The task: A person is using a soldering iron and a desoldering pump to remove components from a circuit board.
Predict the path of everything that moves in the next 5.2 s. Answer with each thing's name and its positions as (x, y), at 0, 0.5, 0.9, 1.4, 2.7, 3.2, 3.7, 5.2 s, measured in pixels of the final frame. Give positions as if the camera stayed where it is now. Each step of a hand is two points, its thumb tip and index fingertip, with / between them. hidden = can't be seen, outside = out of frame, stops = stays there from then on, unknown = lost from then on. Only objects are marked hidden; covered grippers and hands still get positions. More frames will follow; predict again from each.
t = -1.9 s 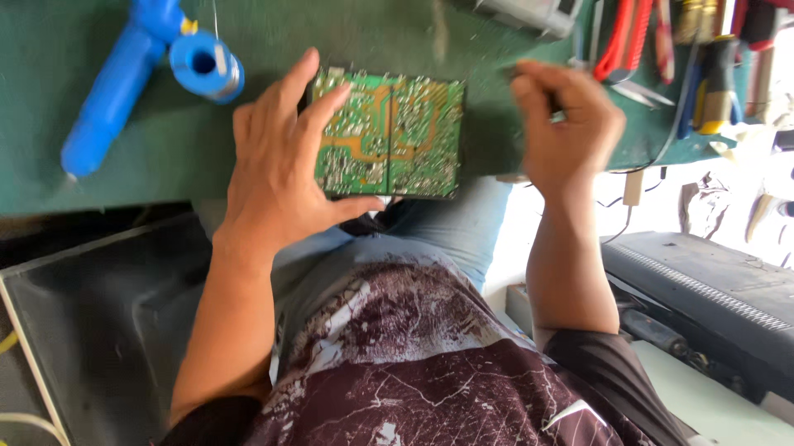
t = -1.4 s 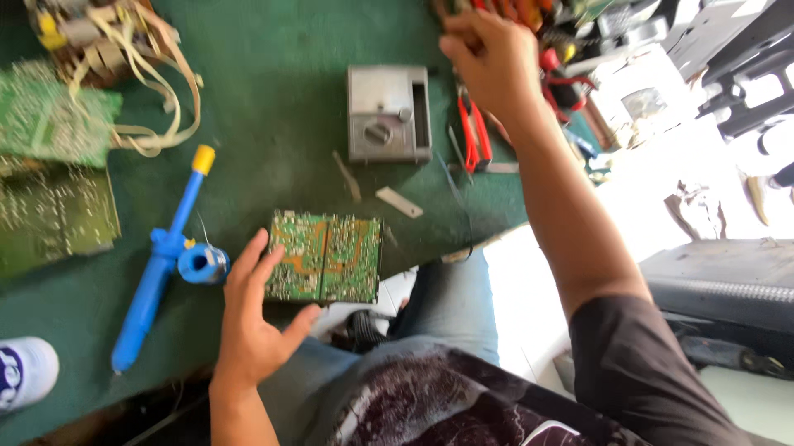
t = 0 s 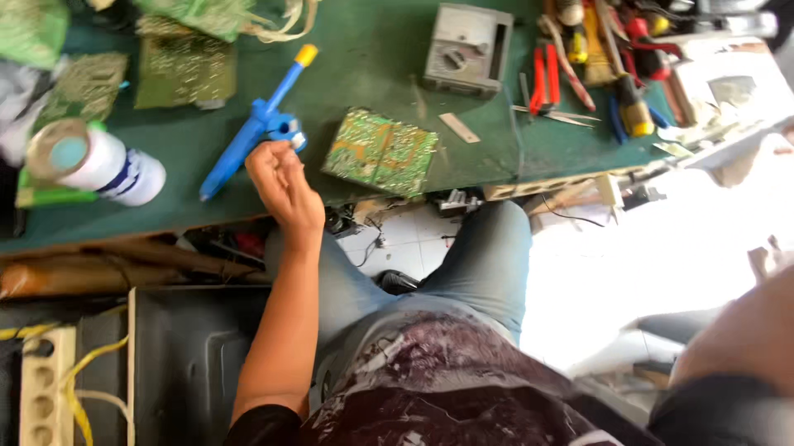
blue solder wire spool: (287, 131) (279, 148) (249, 174) (306, 227) (334, 113) (343, 135) (348, 144) (351, 146)
orange-handled soldering iron: hidden (610, 279) (496, 200) (405, 213) (536, 226) (480, 199) (474, 196) (471, 197)
left hand: (289, 160)/(287, 148) (298, 151)/(273, 131) (281, 169)/(264, 152) (356, 250)/(342, 233) (373, 137)/(366, 119) (376, 152)/(372, 143) (366, 152)/(374, 150) (366, 151)/(374, 152)

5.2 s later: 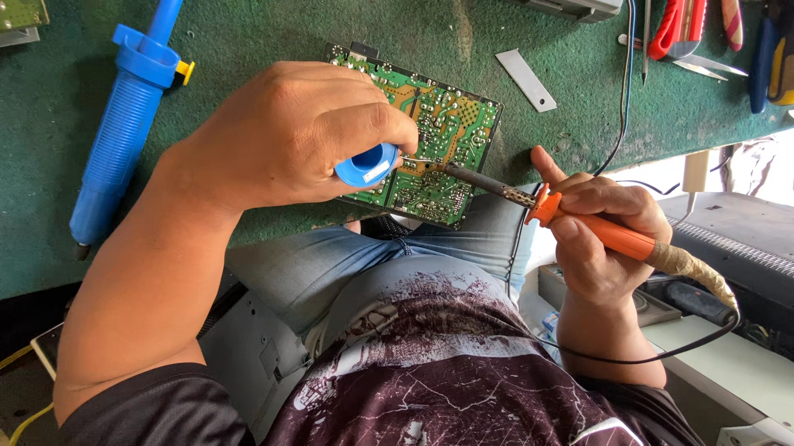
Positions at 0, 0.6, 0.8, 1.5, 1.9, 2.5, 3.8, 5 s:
orange-handled soldering iron: (555, 209) (555, 209) (555, 208) (565, 276) (577, 215) (575, 202) (573, 198) (553, 196)
right hand: (567, 221)/(574, 210) (569, 222)/(574, 208) (570, 223)/(575, 209) (597, 291)/(604, 266) (595, 234)/(606, 218) (592, 209)/(597, 199) (590, 208)/(599, 196) (566, 210)/(573, 195)

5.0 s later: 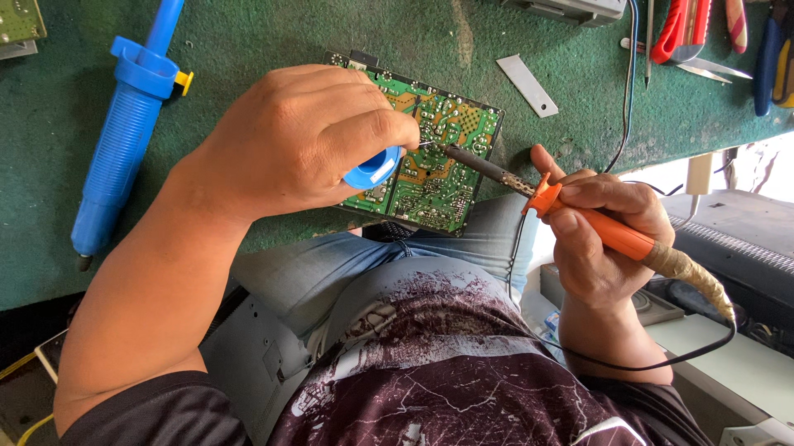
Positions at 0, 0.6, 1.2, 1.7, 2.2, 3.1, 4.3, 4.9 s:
blue solder wire spool: (372, 166) (373, 164) (377, 165) (375, 163) (372, 160) (378, 162) (398, 179) (401, 179)
orange-handled soldering iron: (553, 202) (553, 201) (561, 202) (554, 201) (587, 199) (615, 222) (568, 200) (568, 200)
left hand: (387, 125)/(404, 138) (386, 119)/(405, 133) (387, 125)/(408, 136) (391, 120)/(406, 132) (391, 111)/(402, 129) (383, 141)/(413, 141) (416, 135)/(423, 146) (420, 137)/(427, 144)
right hand: (566, 216)/(574, 201) (566, 216)/(573, 202) (579, 213)/(582, 201) (571, 213)/(574, 201) (609, 209)/(615, 201) (624, 241)/(646, 227) (586, 209)/(591, 196) (586, 212)/(589, 197)

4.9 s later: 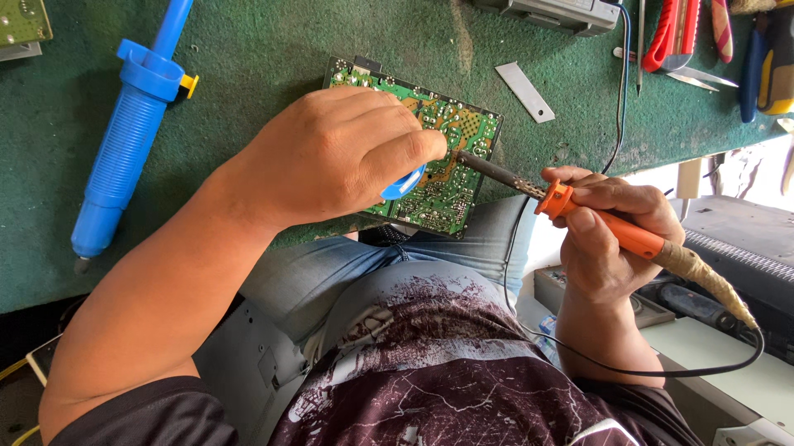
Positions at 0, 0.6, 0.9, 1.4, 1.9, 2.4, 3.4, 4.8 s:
green circuit board with orange traces: (431, 124) (431, 124) (431, 124) (431, 124) (431, 124) (402, 168) (398, 155) (401, 160)
blue solder wire spool: (403, 182) (399, 178) (397, 177) (309, 21) (298, 38) (283, 62) stops
orange-handled soldering iron: (566, 203) (567, 204) (566, 203) (616, 227) (627, 181) (569, 176) (599, 265) (550, 86)
blue desoldering pump: (143, 105) (143, 105) (143, 105) (143, 105) (143, 105) (143, 105) (92, 393) (276, 291)
left hand: (423, 141)/(429, 148) (409, 131)/(426, 144) (410, 133)/(424, 143) (347, 26)/outside unknown
right hand: (583, 214)/(586, 200) (585, 213)/(590, 199) (583, 213)/(587, 199) (641, 243)/(652, 236) (649, 200)/(657, 193) (592, 182)/(586, 166) (629, 283)/(625, 266) (593, 108)/(580, 85)

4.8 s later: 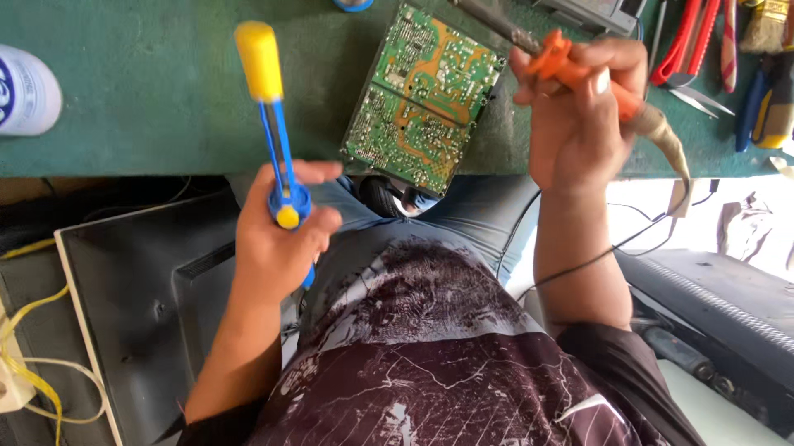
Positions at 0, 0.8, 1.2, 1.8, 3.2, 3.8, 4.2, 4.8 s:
green circuit board with orange traces: (422, 100) (427, 111) (420, 110) (413, 122) (419, 125) stops
orange-handled soldering iron: (561, 62) (558, 193) (529, 212) (510, 195) (491, 164) (490, 163) (490, 162) (595, 194)
blue desoldering pump: (290, 204) (272, 115) (145, 124) (236, 110) (266, 114) (277, 112) (301, 121) (412, 255)
left hand: (339, 215)/(320, 189) (311, 112)/(298, 74) (79, 183)/(204, 66) (191, 208)/(204, 34) (256, 202)/(264, 27) (266, 204)/(274, 28) (318, 180)/(307, 54) (431, 320)/(399, 237)
right hand: (592, 85)/(587, 67) (580, 214)/(583, 201) (550, 224)/(553, 213) (532, 200)/(530, 189) (509, 166)/(506, 159) (506, 163)/(505, 156) (508, 162)/(506, 156) (671, 256)/(629, 211)

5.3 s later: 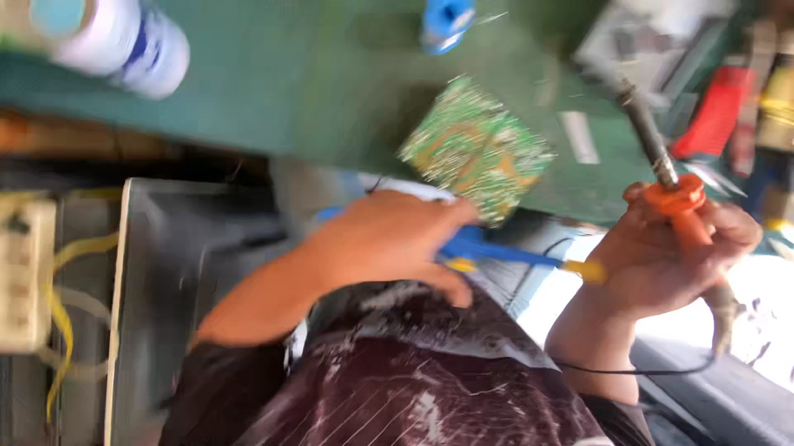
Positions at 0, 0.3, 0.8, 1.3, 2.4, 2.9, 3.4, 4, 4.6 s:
orange-handled soldering iron: (681, 204) (566, 254) (528, 258) (584, 170) (525, 144) (619, 234) (610, 269) (691, 237) (613, 232)
blue desoldering pump: (454, 245) (345, 137) (349, 136) (361, 49) (349, 56) (307, 160) (443, 281) (364, 125) (332, 64)
left hand: (469, 312)/(455, 233) (254, 140)/(377, 99) (277, 105)/(364, 88) (284, 14)/outside (274, 24)/outside (290, 214)/(343, 161) (450, 347)/(436, 260) (392, 172)/(359, 113) (451, 57)/outside
right hand: (728, 250)/(698, 230) (568, 307)/(521, 279) (481, 299)/(528, 291) (495, 213)/(571, 212) (464, 214)/(524, 183) (634, 299)/(633, 257) (654, 330)/(644, 286) (698, 253)/(708, 256) (640, 257)/(639, 243)

